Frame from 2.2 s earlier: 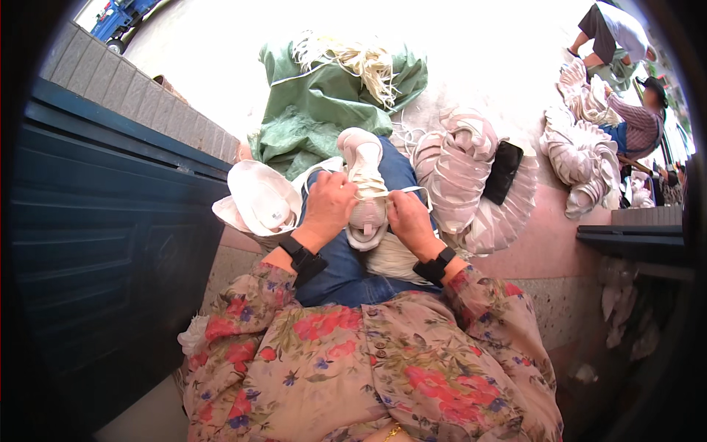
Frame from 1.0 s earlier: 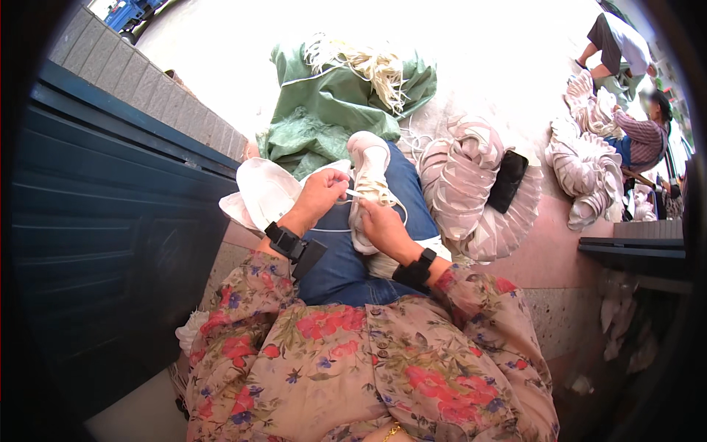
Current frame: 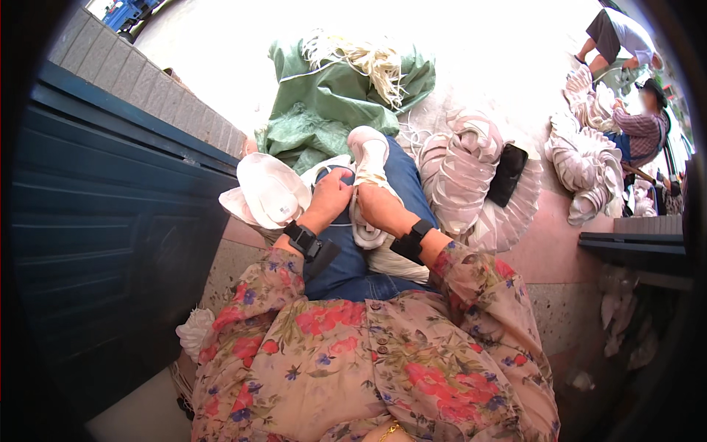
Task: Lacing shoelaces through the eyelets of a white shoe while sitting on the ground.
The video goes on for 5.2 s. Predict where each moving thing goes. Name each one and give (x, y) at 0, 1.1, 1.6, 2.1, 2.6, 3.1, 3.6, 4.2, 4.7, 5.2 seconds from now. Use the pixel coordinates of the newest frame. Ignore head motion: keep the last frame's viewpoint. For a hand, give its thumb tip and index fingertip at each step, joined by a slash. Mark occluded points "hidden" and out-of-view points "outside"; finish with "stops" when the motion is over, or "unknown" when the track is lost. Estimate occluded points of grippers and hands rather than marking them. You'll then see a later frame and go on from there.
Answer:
cream flat shoelace: (369, 180) (384, 190) (376, 190) (370, 194) (369, 192) (371, 192) (370, 184) stops
white shoe upper: (272, 190) (272, 190) (272, 190) (272, 190) (272, 190) (272, 190) (272, 190) (272, 190) (270, 183) (260, 160)
left hand: (349, 187)/(347, 175) (361, 210)/(369, 204) (234, 124)/(248, 127) (340, 209)/(341, 209) (346, 204)/(344, 205) (352, 203)/(346, 203) (350, 208)/(351, 204) (342, 149)/(338, 148) (247, 179)/(239, 170) (253, 159)/(254, 143)
right hand: (362, 201)/(364, 200) (497, 179)/(486, 170) (517, 140)/(511, 148) (399, 211)/(396, 213) (389, 210)/(389, 208) (388, 212)/(399, 215) (393, 210)/(390, 204) (394, 152)/(397, 139) (450, 205)/(450, 200) (280, 184)/(289, 180)

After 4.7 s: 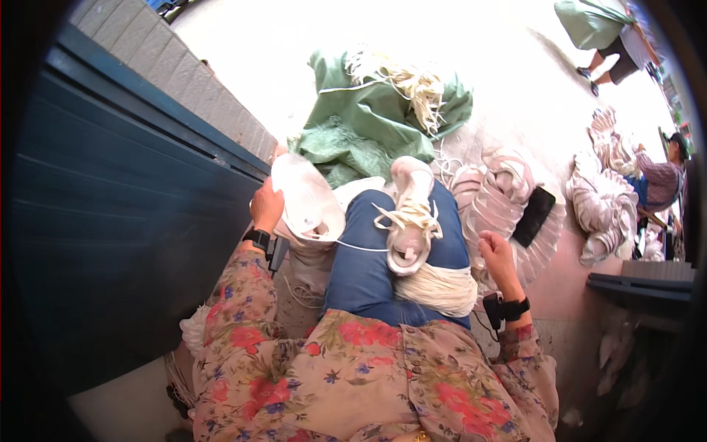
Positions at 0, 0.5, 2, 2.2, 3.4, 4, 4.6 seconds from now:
white shoe upper: (306, 199) (313, 190) (412, 218) (415, 218) (406, 220) (403, 213) (409, 214)
left hand: (280, 189)/(273, 179) (302, 179)/(301, 160) (389, 268)/(397, 258) (398, 270)/(404, 251) (380, 268)/(395, 231) (380, 258)/(391, 248) (378, 257)/(386, 244)
right hand: (480, 242)/(479, 237) (324, 206)/(332, 202) (433, 221)/(415, 216) (430, 220)/(413, 214) (423, 224)/(406, 217) (422, 243)/(430, 228) (414, 236)/(409, 221)

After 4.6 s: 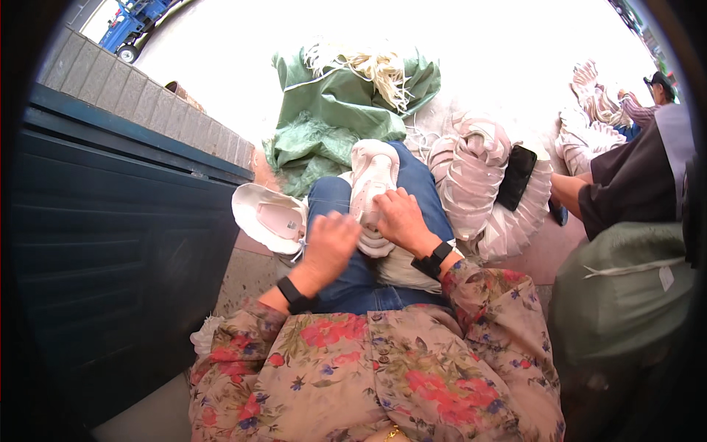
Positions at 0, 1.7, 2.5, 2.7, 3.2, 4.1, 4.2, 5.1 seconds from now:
cream flat shoelace: hidden hidden hidden (412, 242) (420, 237) (382, 227) (379, 219) (385, 187)
left hand: (350, 242)/(355, 228) (344, 165)/(337, 170) (373, 222)/(369, 220) (407, 238)/(405, 236) (418, 242)/(412, 237) (386, 226)/(383, 228) (382, 215)/(381, 216) (379, 188)/(369, 183)
right hand: (385, 215)/(377, 201) (397, 162)/(395, 159) (423, 247)/(426, 245) (420, 250)/(419, 245) (432, 240)/(427, 236) (389, 218)/(380, 213) (378, 210)/(369, 221) (393, 187)/(393, 189)

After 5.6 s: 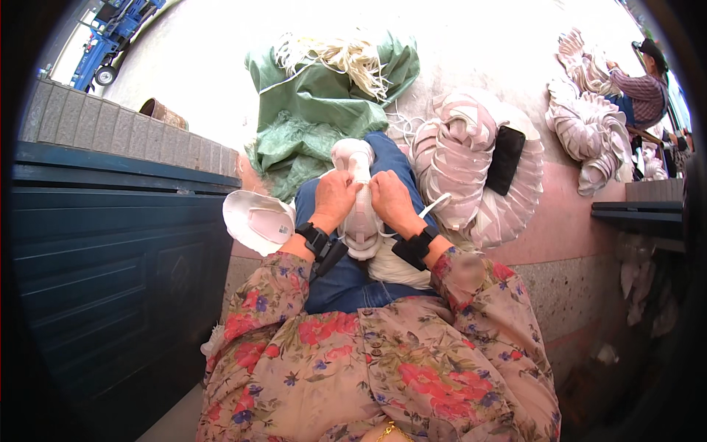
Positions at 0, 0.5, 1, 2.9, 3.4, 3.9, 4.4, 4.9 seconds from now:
left hand: (360, 186)/(351, 179) (359, 184)/(350, 181) (352, 185)/(349, 174) (335, 186)/(333, 186) (338, 185)/(339, 184) (352, 198)/(340, 188) (342, 193)/(341, 192) (342, 194)/(342, 189)
right hand: (373, 183)/(375, 183) (368, 179)/(370, 183) (362, 178)/(365, 172) (378, 187)/(382, 192) (375, 190)/(373, 189) (369, 194)/(380, 192) (377, 196)/(373, 193) (372, 202)/(369, 199)

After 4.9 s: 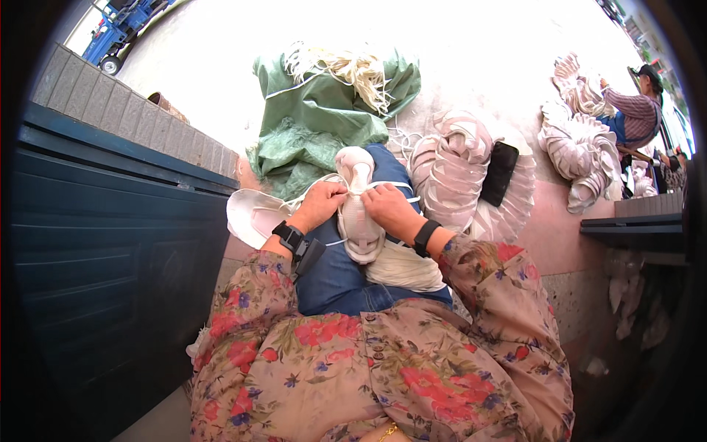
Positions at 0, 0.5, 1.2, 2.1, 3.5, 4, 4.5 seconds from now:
cream flat shoelace: (356, 191) (360, 190) (363, 191) (372, 189) (514, 130) (439, 162) (384, 186)
left hand: (346, 197)/(346, 193) (346, 197)/(347, 191) (353, 217)/(354, 207) (378, 210)/(375, 204) (373, 184)/(382, 170) (356, 165)/(356, 155) (256, 114)/(257, 127)
right hand: (373, 207)/(371, 204) (353, 210)/(360, 205) (374, 227)/(380, 229) (382, 203)/(372, 198) unknown

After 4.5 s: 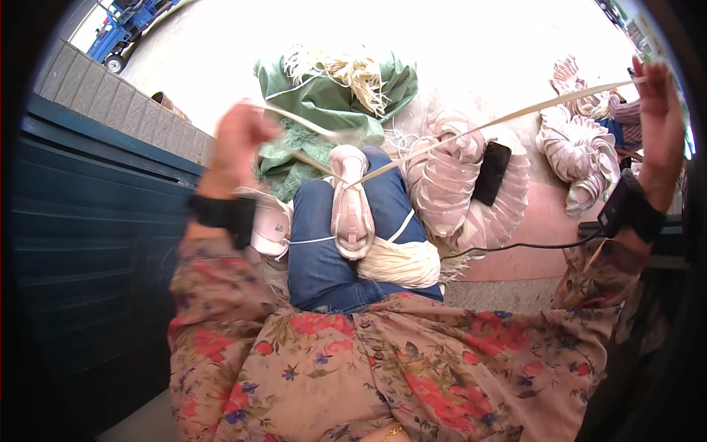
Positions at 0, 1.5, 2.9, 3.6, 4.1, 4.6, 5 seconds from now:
cream flat shoelace: (365, 178) (349, 187) (364, 183) (368, 194) (348, 193) (352, 189) (426, 156)
left hand: (251, 112)/(252, 125) (332, 194)/(330, 196) (350, 182)/(346, 183) (339, 179)/(342, 173) (332, 192)/(333, 192) (321, 185)/(322, 181) (371, 180)/(378, 183)

